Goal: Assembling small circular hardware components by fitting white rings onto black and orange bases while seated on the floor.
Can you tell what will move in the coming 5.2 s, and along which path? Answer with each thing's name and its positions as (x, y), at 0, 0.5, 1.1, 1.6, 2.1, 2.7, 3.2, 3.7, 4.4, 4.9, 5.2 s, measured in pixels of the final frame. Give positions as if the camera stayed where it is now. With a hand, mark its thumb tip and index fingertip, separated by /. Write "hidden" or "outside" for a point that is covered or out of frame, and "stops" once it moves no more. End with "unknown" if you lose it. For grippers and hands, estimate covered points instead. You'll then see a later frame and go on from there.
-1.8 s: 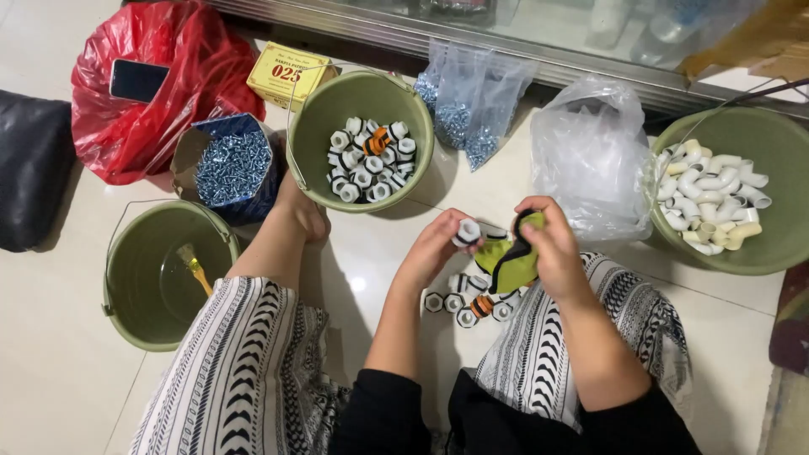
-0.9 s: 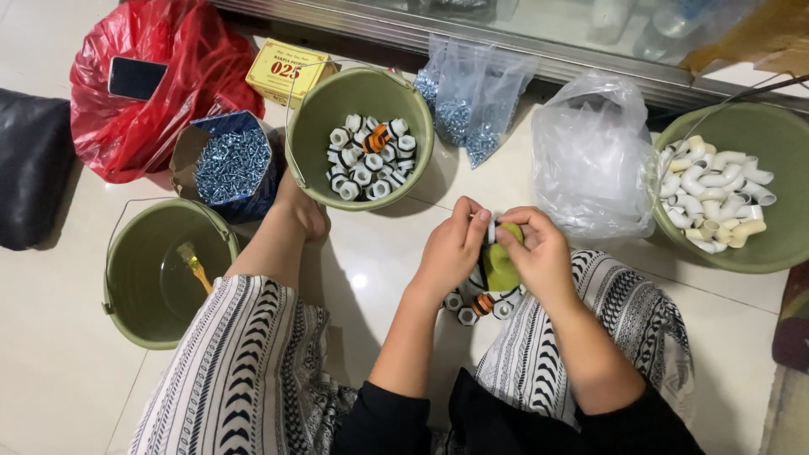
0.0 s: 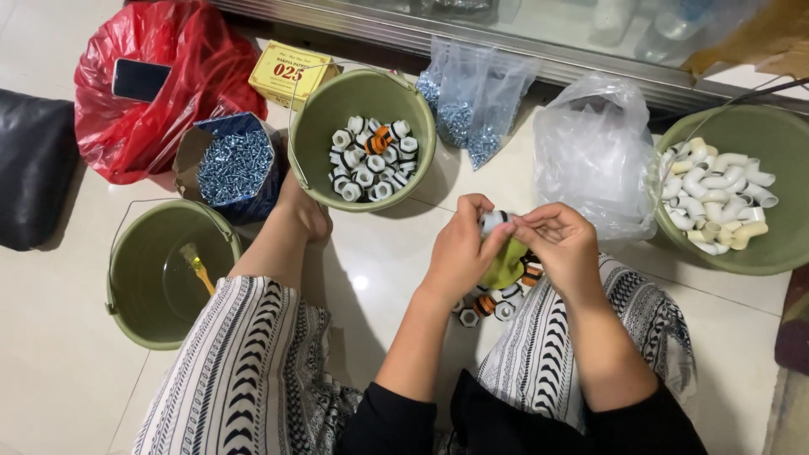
green cloth with black trim: (504, 265) (497, 259) (498, 258) (500, 248) (510, 243) (505, 253) (508, 258) (512, 260) (517, 264) (532, 249) (513, 256)
white fitting with black ring: (496, 224) (502, 217) (513, 222) (480, 210) (485, 212) (496, 223) (501, 226) (499, 236) (516, 243) (531, 237) (508, 219)
left hand: (510, 225)/(485, 211) (518, 246)/(492, 182) (509, 236)/(519, 196) (504, 222)/(474, 198) (487, 227)/(480, 196) (496, 235)/(494, 205) (509, 242)/(498, 212) (510, 243)/(503, 219) (518, 266)/(517, 226) (537, 259)/(525, 227) (526, 233)/(499, 214)
right hand: (510, 228)/(522, 220) (519, 218)/(531, 210) (528, 215)/(535, 208) (533, 213)/(535, 204) (548, 213)/(546, 205) (506, 227)/(511, 220) (511, 227)/(516, 225) (512, 217)/(515, 220) (526, 213)/(526, 213) (570, 195)/(529, 213) (539, 208)/(509, 199)

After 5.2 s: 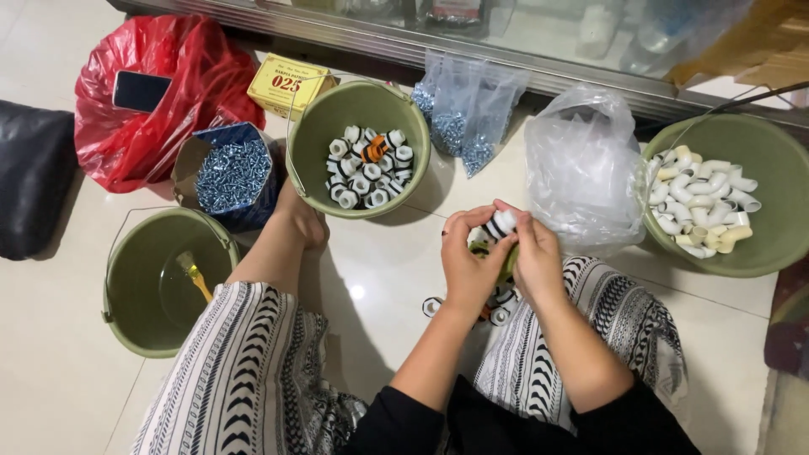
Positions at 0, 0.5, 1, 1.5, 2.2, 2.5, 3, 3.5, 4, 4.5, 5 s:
green cloth with black trim: (506, 259) (544, 259) (572, 243) (515, 266) (515, 277) (509, 291) (507, 279) (512, 278) (518, 279) (521, 245) (493, 233)
white fitting with black ring: (501, 224) (375, 181) hidden hidden hidden hidden hidden hidden hidden hidden hidden
white fitting with black ring: hidden hidden hidden (464, 258) (446, 280) (437, 291) (445, 301) (454, 304) (482, 229) (460, 184) (477, 206)
left hand: (518, 237)/(491, 219) (420, 198)/(371, 162) (479, 260)/(465, 229) (467, 264)/(467, 247) (454, 251)/(457, 266) (422, 275)/(433, 280) (436, 293)/(439, 293) (451, 292)/(449, 296) (499, 244)/(498, 218) (470, 195)/(458, 166) (479, 214)/(473, 191)
right hand: (530, 212)/(501, 204) (622, 202)/(597, 193) (651, 205)/(636, 195) (514, 231)/(505, 219) (477, 276)/(469, 271) (456, 309)/(443, 287) (464, 297)/(464, 275) (468, 301)/(462, 297) (503, 233)/(504, 221) (537, 196)/(534, 175) (496, 208)/(485, 184)

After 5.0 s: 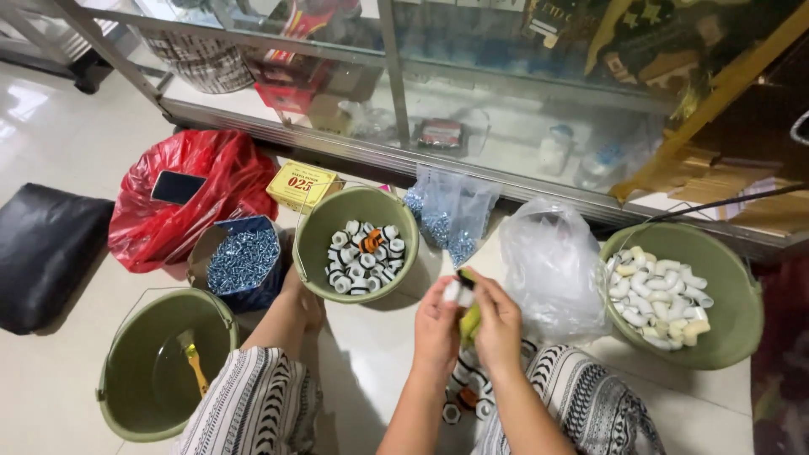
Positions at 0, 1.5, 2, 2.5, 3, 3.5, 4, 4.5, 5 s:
green cloth with black trim: (470, 316) (505, 331) (476, 328) (465, 333) (458, 343) (462, 344) (439, 343) (464, 347) (458, 354)
white fitting with black ring: hidden (423, 356) (444, 307) (437, 313) (440, 319) (445, 321) (420, 303) (447, 303) (447, 301)
left hand: (459, 299)/(455, 279) (430, 357)/(410, 356) (450, 329)/(448, 294) (439, 331)/(433, 302) (447, 338)/(450, 310) (462, 337)/(444, 315) (414, 289)/(425, 301) (438, 301)/(448, 287) (435, 304)/(442, 275)
right hand: (472, 294)/(462, 273) (519, 303)/(520, 279) (463, 308)/(457, 298) (452, 302)/(444, 290) (450, 313)/(446, 306) (450, 309)/(448, 307) (432, 319)/(434, 305) (472, 300)/(469, 316) (470, 297)/(463, 312)

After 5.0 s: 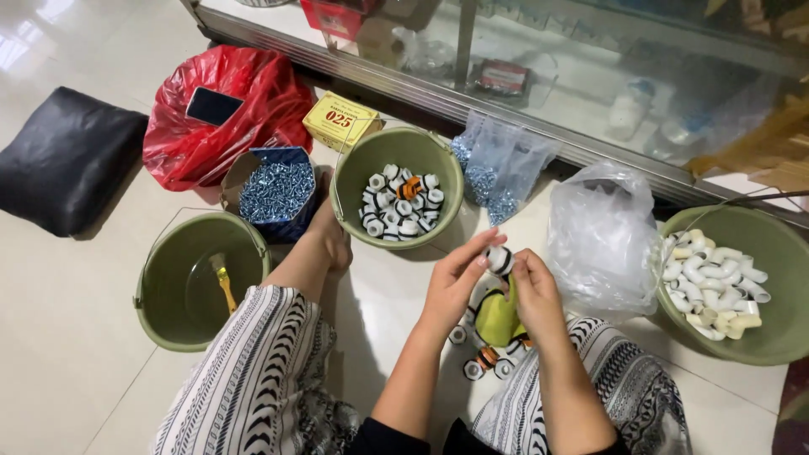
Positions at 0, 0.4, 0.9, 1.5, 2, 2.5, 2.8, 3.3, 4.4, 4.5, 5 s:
green cloth with black trim: (498, 316) (492, 310) (495, 307) (498, 301) (533, 296) (589, 294) (526, 296) (499, 302) (514, 298) (518, 299) (529, 303)
white fitting with black ring: (498, 260) (493, 263) (494, 264) (498, 266) (412, 219) hidden hidden hidden hidden hidden hidden
white fitting with black ring: hidden hidden hidden hidden hidden hidden (475, 267) (484, 256) (494, 264) (497, 270) (500, 276)
left hand: (486, 262)/(498, 233) (487, 263)/(487, 242) (488, 260)/(485, 248) (497, 267)/(494, 253) (430, 232)/(397, 198) (475, 314)/(467, 304) (468, 265)/(472, 258) (492, 265)/(487, 241) (491, 272)/(499, 238) (494, 274)/(505, 238) (498, 290)/(503, 248)
right hand: (519, 260)/(509, 275) (515, 260)/(505, 277) (512, 263)/(506, 279) (521, 260)/(518, 254) (602, 258)/(594, 255) (667, 270)/(628, 269) (532, 255)/(527, 255) (509, 268)/(511, 261) (522, 274)/(521, 264) (509, 279)/(510, 271) (522, 276)/(521, 278)

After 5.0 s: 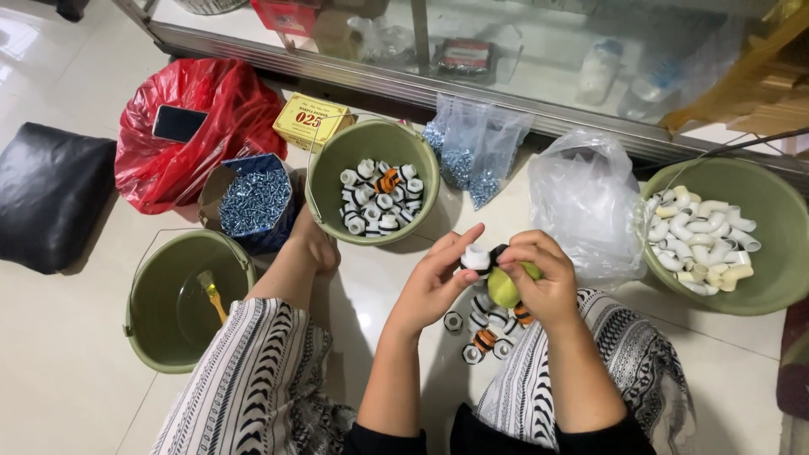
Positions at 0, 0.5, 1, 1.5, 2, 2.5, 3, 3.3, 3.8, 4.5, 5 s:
green cloth with black trim: (508, 282) (510, 281) (503, 285) (510, 289) (508, 289) (589, 291) (519, 280) (483, 287) (489, 289) (489, 290) (499, 278)
white fitting with black ring: (477, 258) (474, 257) (470, 257) (474, 255) (438, 226) hidden hidden hidden hidden hidden hidden
white fitting with black ring: (453, 321) (453, 321) (453, 321) (453, 321) (453, 321) (452, 289) (451, 255) (461, 258) (473, 248) (477, 258) (472, 246)
left hand: (475, 273)/(477, 229) (476, 273)/(474, 226) (481, 280)/(470, 243) (481, 273)/(463, 221) (442, 231)/(431, 213) (451, 323)/(447, 294) (438, 243)/(455, 260) (446, 242)/(467, 264) (484, 254)/(465, 242) (462, 258)/(473, 250) (467, 256)/(464, 243)
right hand: (499, 256)/(498, 258) (503, 252)/(500, 253) (478, 263)/(481, 256) (484, 260)/(490, 261) (519, 242)/(512, 247) (704, 239)/(688, 254) (517, 256)/(510, 236) (470, 259)/(473, 244) (506, 236)/(503, 239) (490, 251)/(495, 253) (508, 250)/(514, 224)

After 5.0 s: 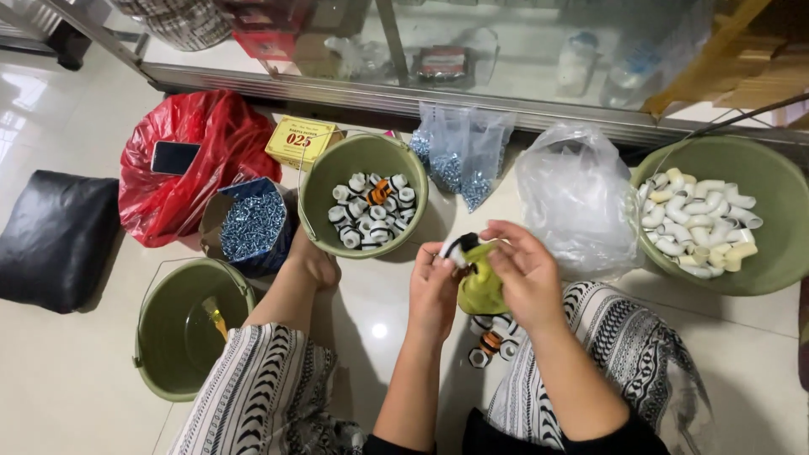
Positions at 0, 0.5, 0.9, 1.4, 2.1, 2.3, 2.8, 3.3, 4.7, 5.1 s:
green cloth with black trim: (482, 281) (491, 281) (604, 259) (537, 277) (498, 304) (487, 304) (485, 313) (487, 314) (485, 300) (488, 312)
white fitting with black ring: (455, 252) (428, 240) hidden hidden hidden hidden hidden hidden hidden hidden
white fitting with black ring: hidden hidden (477, 270) (463, 259) (479, 265) (463, 255) (458, 263) (455, 258) (467, 254) (441, 267)
left hand: (451, 262)/(448, 249) (445, 253)/(412, 213) (441, 264)/(426, 238) (472, 270)/(455, 261) (500, 279)/(475, 245) (477, 260)/(456, 243) (462, 265)/(457, 257) (476, 266)/(455, 240) (464, 266)/(466, 231) (429, 263)/(452, 225)
right hand: (487, 252)/(491, 226) (508, 241)/(507, 233) (694, 230)/(681, 214) (564, 225)/(561, 215) (496, 244)/(494, 254) (493, 246)/(489, 250) (471, 267)/(463, 247) (481, 267)/(474, 265) (484, 268)/(484, 266) (482, 276)/(483, 263)

